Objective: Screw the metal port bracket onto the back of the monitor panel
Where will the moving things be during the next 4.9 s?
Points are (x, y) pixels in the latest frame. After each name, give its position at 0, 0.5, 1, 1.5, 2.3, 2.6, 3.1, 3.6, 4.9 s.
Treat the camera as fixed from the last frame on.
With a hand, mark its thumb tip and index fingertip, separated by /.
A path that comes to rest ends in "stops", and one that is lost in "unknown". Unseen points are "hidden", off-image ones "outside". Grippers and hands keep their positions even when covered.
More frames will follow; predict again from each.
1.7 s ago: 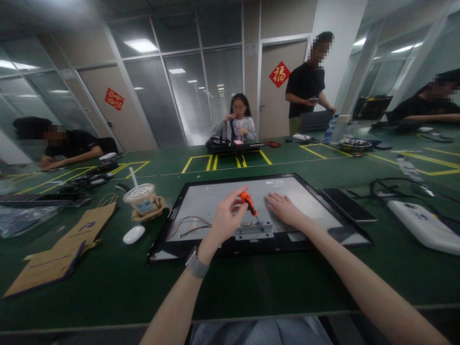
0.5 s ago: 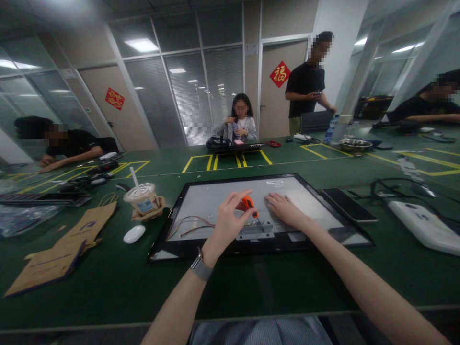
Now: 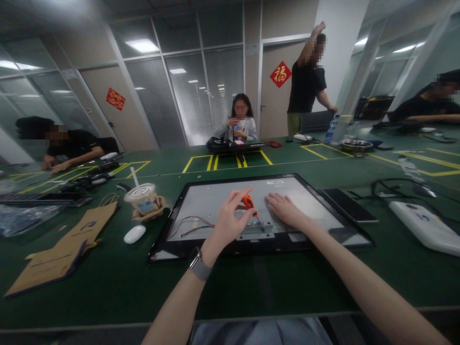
orange and black screwdriver: (253, 209) (254, 210) (237, 204) (238, 206) (239, 207) (238, 207) (236, 209) stops
left hand: (252, 209)/(253, 189) (254, 209)/(253, 197) (237, 197)/(234, 184) (244, 203)/(242, 191) (240, 199)/(243, 191) (237, 195)/(241, 192) (236, 195)/(238, 194) (235, 195)/(239, 193) (240, 197)/(242, 192)
right hand: (271, 205)/(265, 199) (271, 205)/(265, 199) (270, 205)/(265, 199) (271, 205)/(265, 199) (269, 207)/(261, 206) (266, 211)/(263, 213) (268, 206)/(264, 199) stops

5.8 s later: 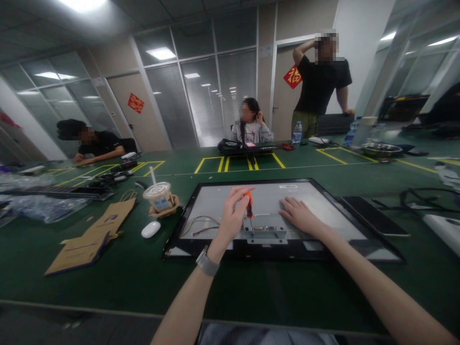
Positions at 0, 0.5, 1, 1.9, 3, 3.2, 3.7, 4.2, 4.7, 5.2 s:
left hand: (248, 196)/(254, 191) (249, 198)/(254, 188) (251, 198)/(254, 189) (254, 205)/(259, 192) (257, 210)/(257, 194) (253, 210)/(257, 191) (253, 210)/(255, 192) (253, 210)/(256, 194) (251, 206)/(253, 187) (255, 204)/(256, 196)

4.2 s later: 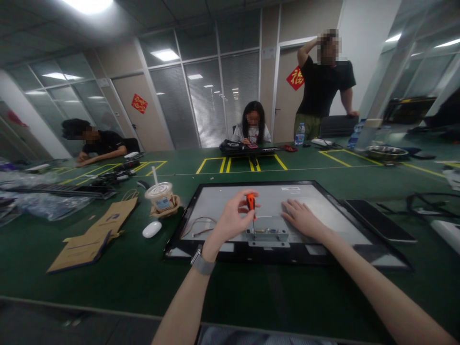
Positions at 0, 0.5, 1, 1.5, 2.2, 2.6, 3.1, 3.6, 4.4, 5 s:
left hand: (254, 212)/(258, 196) (253, 208)/(255, 189) (257, 205)/(258, 197) (249, 198)/(257, 191) (254, 200)/(260, 198) (252, 198)/(260, 198) (257, 204)/(258, 199) (257, 201)/(254, 202) (247, 196)/(257, 194) (249, 197)/(258, 194)

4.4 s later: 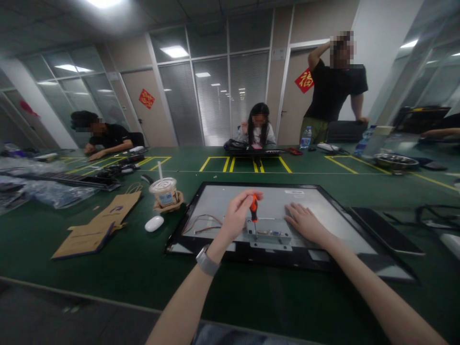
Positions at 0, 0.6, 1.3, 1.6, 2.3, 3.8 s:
left hand: (251, 197)/(261, 195) (254, 197)/(263, 195) (262, 201)/(262, 202) (252, 194)/(262, 198) (261, 201)/(261, 200) (259, 199)/(260, 196)

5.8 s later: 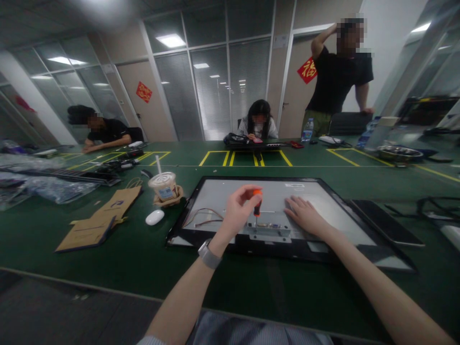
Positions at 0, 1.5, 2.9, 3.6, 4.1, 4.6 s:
left hand: (261, 195)/(262, 191) (253, 190)/(262, 190) (251, 188)/(261, 185) (263, 199)/(255, 194) (254, 190)/(260, 188) (253, 191)/(263, 187)

